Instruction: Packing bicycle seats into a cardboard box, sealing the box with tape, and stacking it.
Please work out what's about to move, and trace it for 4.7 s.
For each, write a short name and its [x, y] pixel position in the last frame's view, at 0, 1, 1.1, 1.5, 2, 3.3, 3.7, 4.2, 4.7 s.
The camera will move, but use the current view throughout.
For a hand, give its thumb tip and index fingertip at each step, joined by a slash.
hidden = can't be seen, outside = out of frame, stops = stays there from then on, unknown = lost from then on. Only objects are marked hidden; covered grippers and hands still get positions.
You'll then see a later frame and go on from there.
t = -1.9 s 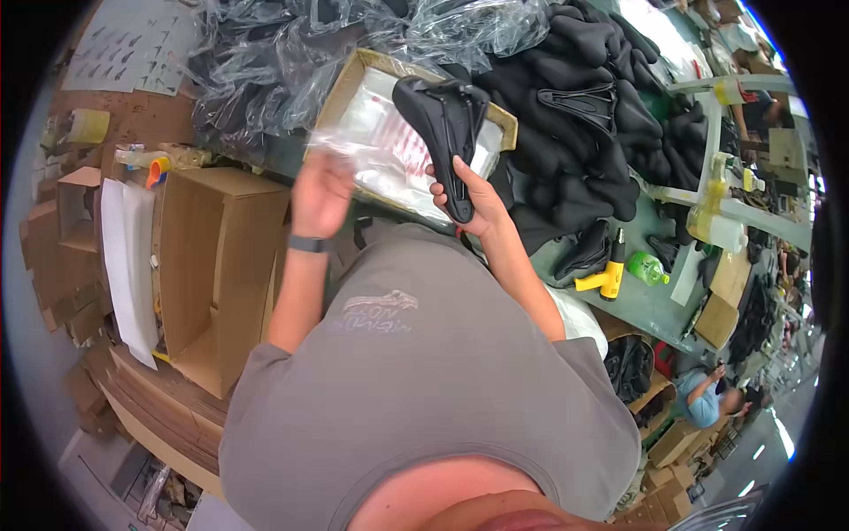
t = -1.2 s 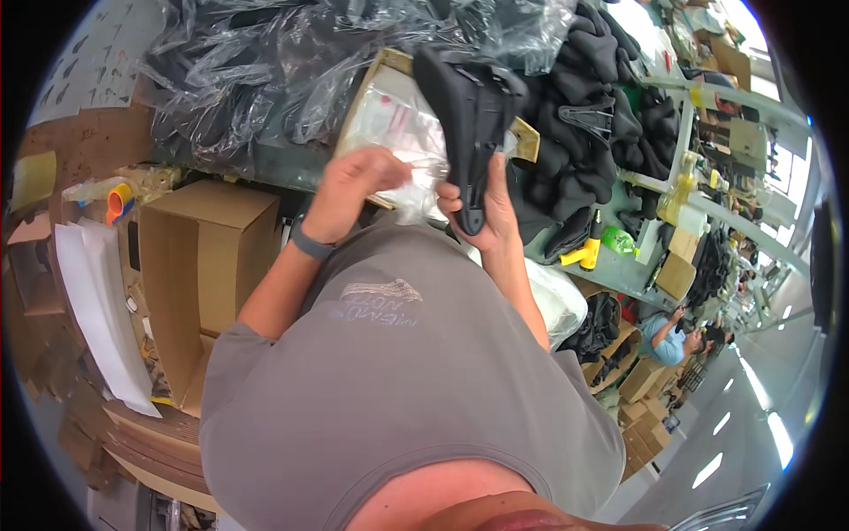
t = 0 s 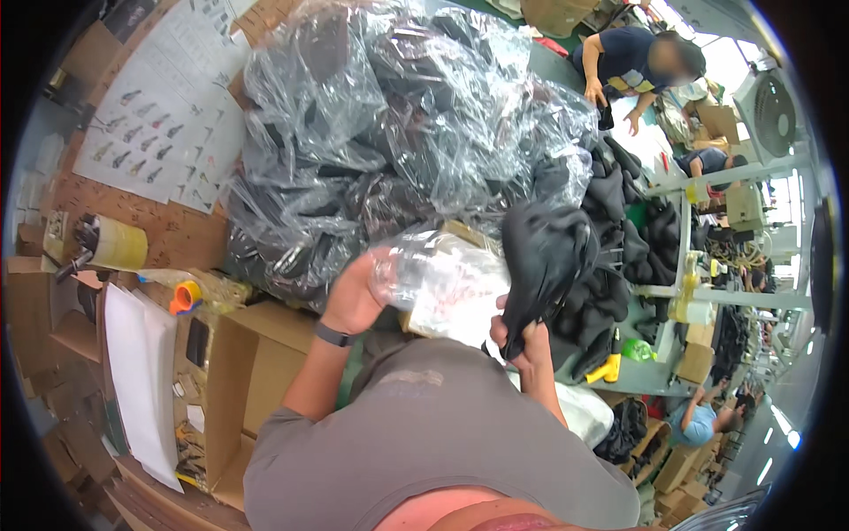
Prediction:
black bicycle seat: [541, 263] [315, 26] [313, 32] hidden hidden hidden hidden hidden hidden
clear plastic bag with red print: [431, 272] [303, 24] [302, 27] hidden hidden hidden hidden hidden hidden
black bicycle seat: [604, 252] [604, 252] [604, 252] [619, 257] [624, 291] [657, 349] [658, 316] [653, 341] [625, 347]
left hand: [376, 252]/[393, 249] [338, 37]/[342, 39] [320, 45]/[323, 43] [498, 274]/[496, 243] [569, 316]/[580, 303] [637, 299]/[631, 287] [646, 364]/[655, 319] [593, 260]/[583, 258] [503, 319]/[496, 316]
right hand: [529, 322]/[500, 304] [514, 313]/[521, 293] [524, 316]/[531, 299] [578, 244]/[591, 268] [596, 294]/[589, 286] [628, 355]/[598, 359] [636, 354]/[617, 325] [636, 350]/[614, 356] [580, 380]/[592, 356]

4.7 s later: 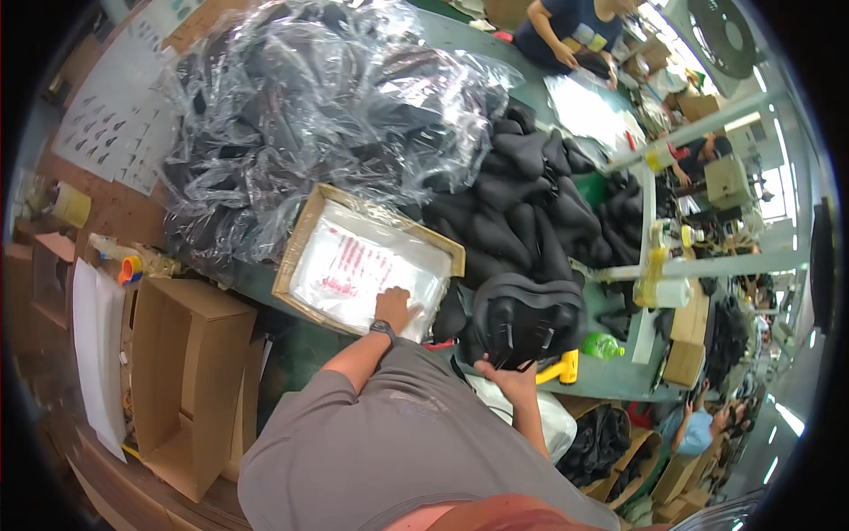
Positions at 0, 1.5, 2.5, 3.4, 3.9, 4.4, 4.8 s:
black bicycle seat: [524, 319] [434, 263] [474, 231] hidden hidden hidden hidden
clear plastic bag with red print: [367, 272] [325, 260] [444, 234] hidden hidden hidden hidden
black bicycle seat: hidden hidden hidden [526, 159] [471, 261] [429, 273] [437, 322]
left hand: [414, 303]/[406, 299] [306, 256]/[309, 253] [363, 284]/[374, 288] [361, 198]/[358, 167] [432, 408]/[466, 382] [465, 361]/[479, 328] [421, 333]/[436, 248]
right hand: [476, 367]/[496, 338] [405, 312]/[430, 284] [435, 266]/[466, 256] [538, 211]/[541, 202] [488, 341]/[469, 329] [474, 375]/[403, 350] [463, 380]/[394, 344]

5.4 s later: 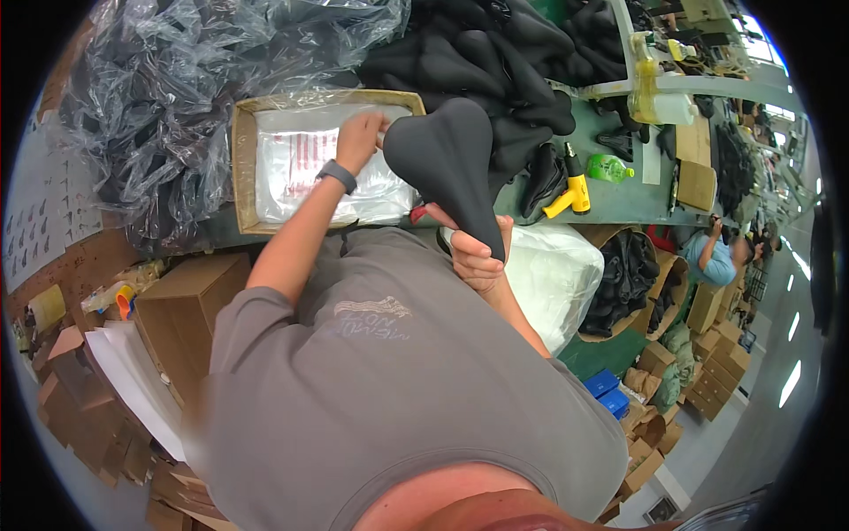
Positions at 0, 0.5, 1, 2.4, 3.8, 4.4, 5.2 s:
black bicycle seat: [448, 162] [476, 172] [344, 149] outside hidden hidden hidden
clear plastic bag with red print: [318, 166] [327, 170] [302, 181] [226, 18] hidden hidden hidden
black bicycle seat: hidden hidden hidden [513, 30] [556, 108] [533, 74] [481, 51]
left hand: [383, 113]/[385, 120] [367, 168]/[365, 171] [348, 196]/[356, 195] outside/[194, 13] [544, 83]/[542, 58] [510, 66]/[512, 40] [467, 44]/[457, 28]
right hand: [503, 218]/[430, 208] [486, 218]/[488, 202] [365, 173]/[361, 171] [549, 49]/[550, 25] [564, 169]/[595, 124] [548, 130]/[565, 87] [504, 84]/[510, 54]

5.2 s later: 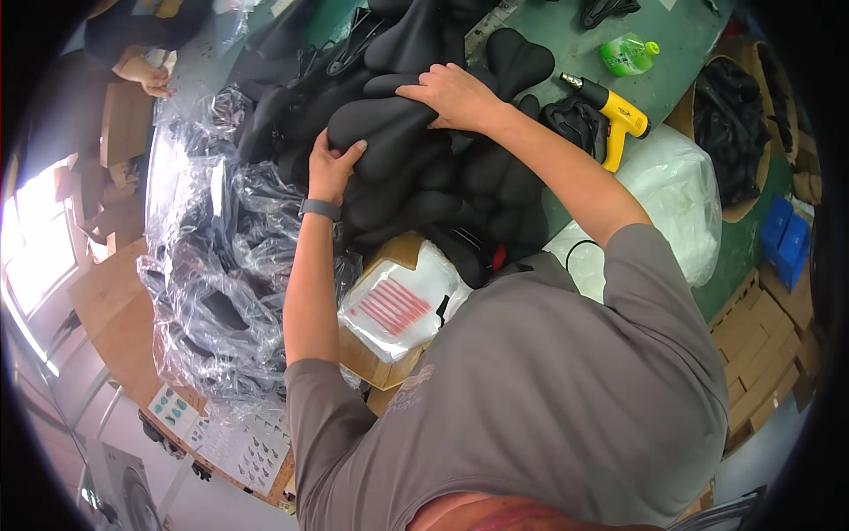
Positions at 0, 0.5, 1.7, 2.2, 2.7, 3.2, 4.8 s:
black bicycle seat: [382, 130] [357, 165] hidden hidden hidden hidden hidden
black bicycle seat: hidden [420, 205] [409, 183] [468, 224] [557, 245] [479, 286] [324, 366]
clear plastic bag with red print: [398, 303] [398, 303] [398, 303] [398, 303] [400, 291] [402, 303] [323, 368]
left hand: [364, 147]/[343, 130] [345, 184]/[320, 175] [400, 192]/[362, 167] [396, 272]/[404, 270] [439, 261]/[435, 264] [416, 291]/[422, 281] [347, 340]/[341, 339]
right hand: [437, 127]/[402, 97] [468, 225]/[475, 207] [464, 194]/[426, 142] [510, 274]/[504, 224] [563, 286]/[557, 258] [500, 316]/[496, 291] [454, 220]/[446, 193]

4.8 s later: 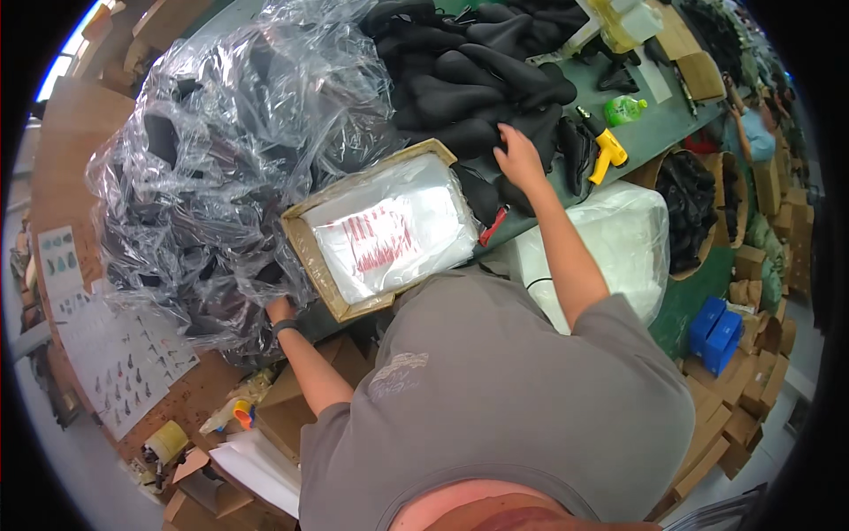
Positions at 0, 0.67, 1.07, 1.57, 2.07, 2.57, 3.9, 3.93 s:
black bicycle seat: [471, 133] [459, 105] [460, 178] [470, 246] [563, 223] [424, 230] hidden hidden
clear plastic bag with red print: [391, 236] [391, 236] [391, 236] [399, 223] [398, 219] [387, 232] hidden hidden
left hand: [285, 283]/[278, 281] [327, 246]/[302, 239] [556, 315]/[559, 249] [454, 219]/[437, 213] [445, 213]/[440, 216] [395, 243]/[394, 233] [377, 481]/[376, 475] [381, 479]/[378, 473]
right hand: [503, 150]/[507, 126] [496, 129]/[502, 114] [521, 251]/[494, 235] [541, 269]/[458, 302] [563, 250]/[561, 249] [453, 244]/[427, 215] [273, 273]/[254, 267] [268, 289]/[253, 280]

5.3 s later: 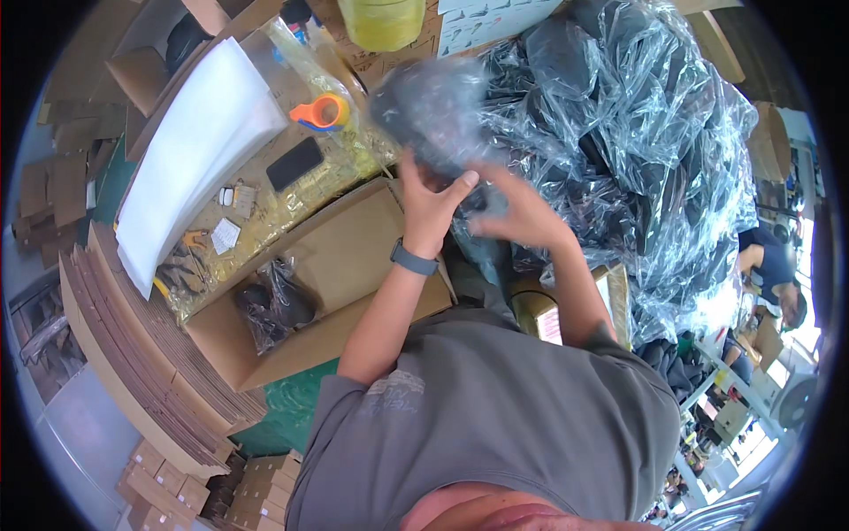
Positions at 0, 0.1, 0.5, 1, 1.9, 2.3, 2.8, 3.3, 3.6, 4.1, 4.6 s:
bagged black bicycle seat: [435, 126] [373, 199] [361, 263] [306, 273] stops
bagged black bicycle seat: hidden [491, 164] [478, 163] [343, 272] [335, 267] stops
bagged black bicycle seat: hidden hidden hidden hidden [609, 92] [490, 184] [396, 250] [352, 246] [343, 256] stops
bagged black bicycle seat: hidden hidden hidden hidden hidden [663, 75] [436, 231] [363, 246] [375, 247] stops
bagged black bicycle seat: hidden hidden hidden hidden hidden hidden hidden [456, 164] [456, 164] [436, 124] [447, 130]
left hand: [457, 174]/[415, 150] [423, 224]/[397, 198] [359, 297]/[357, 294] [325, 281]/[301, 290] [584, 117]/[585, 112] [485, 237]/[473, 201] [390, 283]/[390, 263] [380, 255]/[343, 259] [355, 270]/[333, 253] [421, 236]/[418, 219] [392, 275]/[389, 264]
right hand: [480, 222]/[474, 163] [530, 189]/[535, 150] [496, 220]/[495, 181] [320, 283]/[313, 277] [579, 168]/[601, 121] [644, 85]/[688, 95] [498, 295]/[480, 237] [365, 247]/[356, 240] [454, 170]/[483, 182] [424, 130]/[476, 125] [443, 145]/[446, 143]

